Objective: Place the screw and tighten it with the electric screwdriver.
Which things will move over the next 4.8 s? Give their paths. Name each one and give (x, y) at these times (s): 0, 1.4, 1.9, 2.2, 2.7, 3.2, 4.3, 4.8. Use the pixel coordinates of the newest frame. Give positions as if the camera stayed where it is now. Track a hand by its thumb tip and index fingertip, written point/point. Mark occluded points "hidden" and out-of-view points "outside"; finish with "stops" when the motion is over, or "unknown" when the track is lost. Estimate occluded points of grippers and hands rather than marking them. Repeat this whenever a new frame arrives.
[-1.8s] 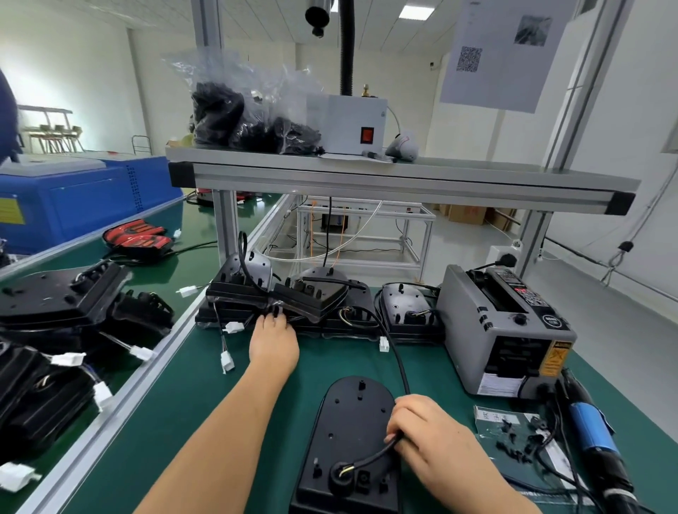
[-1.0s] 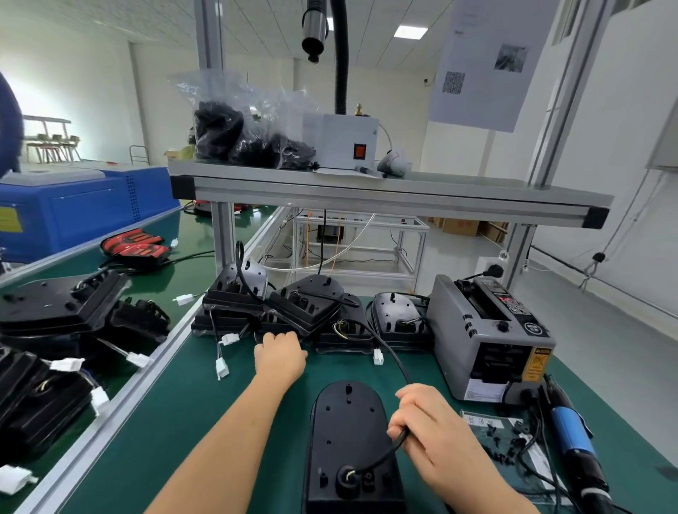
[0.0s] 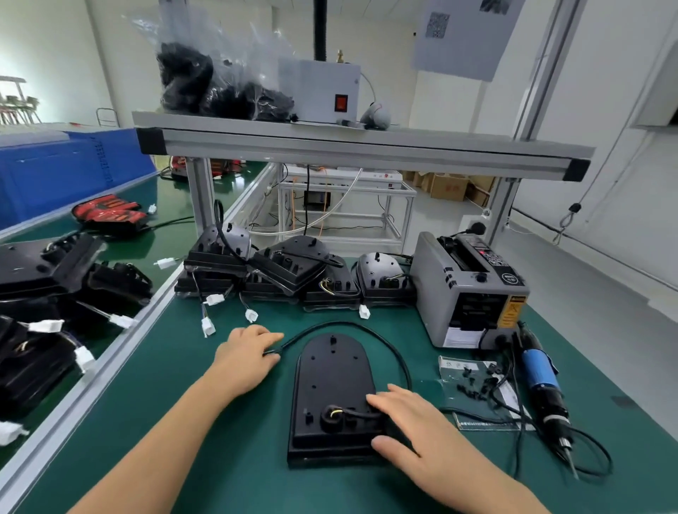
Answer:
small black cable clamp: hidden hidden hidden (431, 380) (374, 395) (366, 399) (353, 405) (349, 414)
left hand: (277, 347)/(282, 328) (297, 391)/(306, 360) (302, 381)/(312, 362) (343, 381)/(353, 370) (368, 393)/(378, 388) (362, 402)/(365, 406) (342, 406)/(350, 406) (342, 413)/(352, 414)
right hand: (369, 434)/(359, 388) (483, 376)/(478, 377) (498, 373)/(487, 372) (428, 379)/(434, 375) (373, 406)/(375, 397) (368, 408)/(369, 409) (349, 411)/(360, 418) (347, 410)/(357, 403)

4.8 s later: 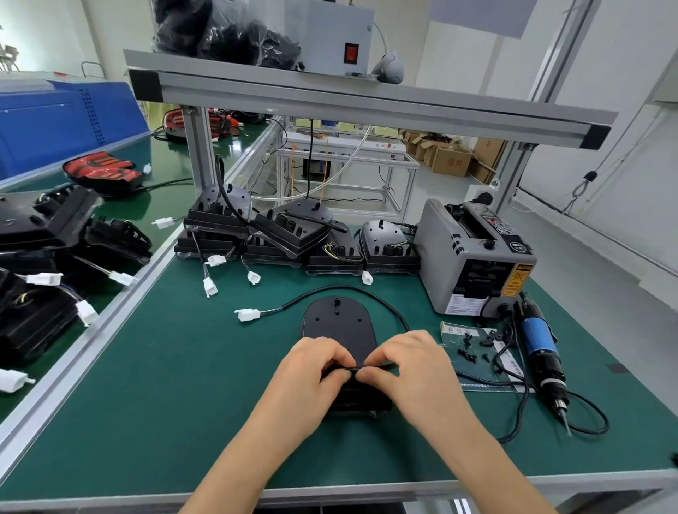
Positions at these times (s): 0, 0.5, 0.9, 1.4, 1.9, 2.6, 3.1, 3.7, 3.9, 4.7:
left hand: (347, 368)/(358, 368) (349, 386)/(355, 382) (340, 385)/(346, 393) (334, 387)/(348, 387) (332, 387)/(349, 386) (342, 374)/(349, 382) (341, 376)/(349, 387) (361, 368)/(354, 364) (363, 357)/(359, 345) (360, 367)/(360, 365)
right hand: (352, 366)/(361, 361) (361, 379)/(369, 379) (362, 378)/(369, 377) (489, 344)/(483, 347) (498, 345)/(498, 353) (358, 357)/(355, 356) (350, 363)/(346, 366) (350, 373)/(355, 363) (352, 372)/(357, 366) (363, 368)/(359, 366)

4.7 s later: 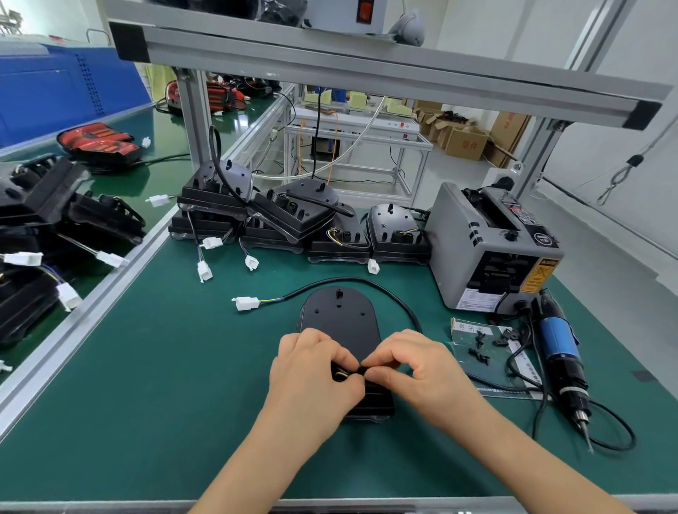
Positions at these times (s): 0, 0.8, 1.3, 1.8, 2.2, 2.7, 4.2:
left hand: (361, 369)/(361, 368) (355, 375)/(363, 375) (357, 379)/(360, 383) (351, 378)/(348, 383) (352, 382)/(364, 375) (323, 411)/(341, 401) (316, 412)/(336, 403)
right hand: (365, 371)/(360, 368) (356, 377)/(364, 373) (361, 376)/(366, 376) (355, 369)/(356, 369) (346, 368)/(354, 361) (353, 365)/(351, 361) (475, 308)/(486, 326)

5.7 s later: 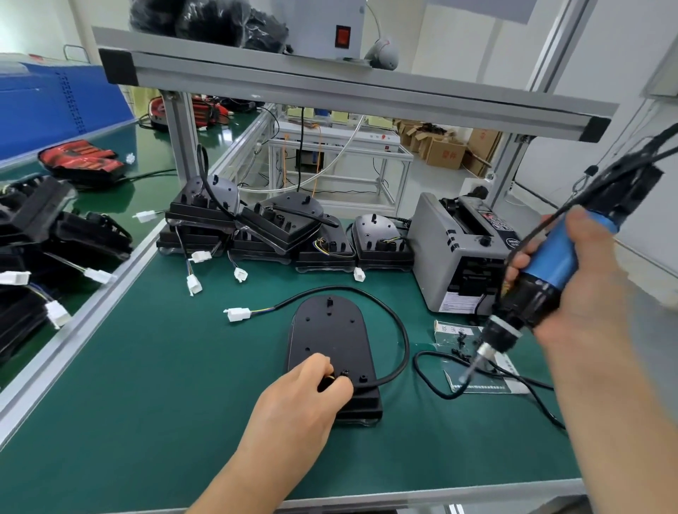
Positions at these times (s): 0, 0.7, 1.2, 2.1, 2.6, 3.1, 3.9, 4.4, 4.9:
blue and black electric screwdriver: (558, 258) (392, 245) (381, 248) (361, 255) (567, 269) (543, 338) (544, 345) (543, 344) hidden
right hand: (561, 210)/(546, 224) (384, 219)/(382, 223) (365, 223)/(364, 226) (340, 234)/(347, 223) (555, 231)/(562, 244) (514, 316)/(542, 328) (528, 330)/(544, 328) (536, 311)/(540, 316) (483, 280)/(481, 284)

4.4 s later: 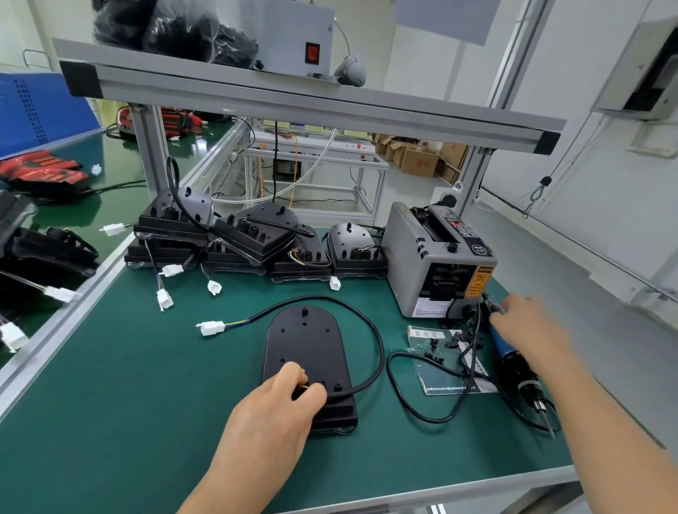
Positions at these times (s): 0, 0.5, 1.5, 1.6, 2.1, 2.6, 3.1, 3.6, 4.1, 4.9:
small piece of clear tape: hidden hidden (444, 282) (426, 290) (293, 349) (285, 362) stops
left hand: (292, 427)/(304, 417) (292, 428)/(304, 416) (296, 426)/(304, 417) (311, 420)/(311, 410) (261, 350)/(282, 332) (269, 360)/(267, 326) (268, 359)/(267, 325) (269, 359)/(267, 325) (269, 359)/(267, 326) (287, 342)/(282, 330)
right hand: (502, 313)/(505, 318) (453, 285)/(450, 289) (445, 285)/(452, 290) (429, 287)/(430, 291) (290, 345)/(300, 346) (279, 353)/(285, 356) (280, 351)/(291, 354) (281, 351)/(290, 355) (281, 351)/(290, 354) (304, 327)/(287, 327)

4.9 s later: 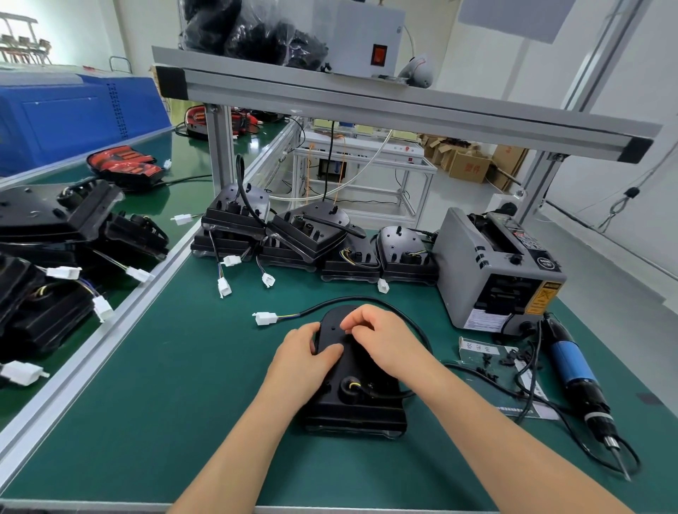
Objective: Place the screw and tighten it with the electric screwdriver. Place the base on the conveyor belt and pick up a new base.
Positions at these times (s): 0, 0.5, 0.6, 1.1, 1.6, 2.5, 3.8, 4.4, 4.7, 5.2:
black plastic base with cable: (354, 371) (354, 371) (354, 371) (354, 371) (358, 366) (189, 290) outside hidden hidden hidden
black plastic base with cable: (311, 230) (311, 230) (311, 230) (311, 230) (311, 230) (311, 230) (311, 230) (311, 230) (314, 228) (325, 284)
left hand: (337, 341)/(332, 328) (342, 344)/(328, 320) (329, 336)/(324, 318) (284, 337)/(284, 339) (326, 380)/(331, 374) (192, 336)/(184, 330) outside (290, 247)/(322, 200) (304, 245)/(325, 210) (326, 335)/(337, 276)
right hand: (355, 327)/(339, 326) (363, 326)/(347, 323) (377, 323)/(363, 319) (406, 376)/(409, 384) (386, 366)/(390, 348) (246, 279)/(238, 235) (241, 304)/(239, 275) (344, 306)/(343, 281) (358, 306)/(359, 280) (385, 319)/(373, 302)

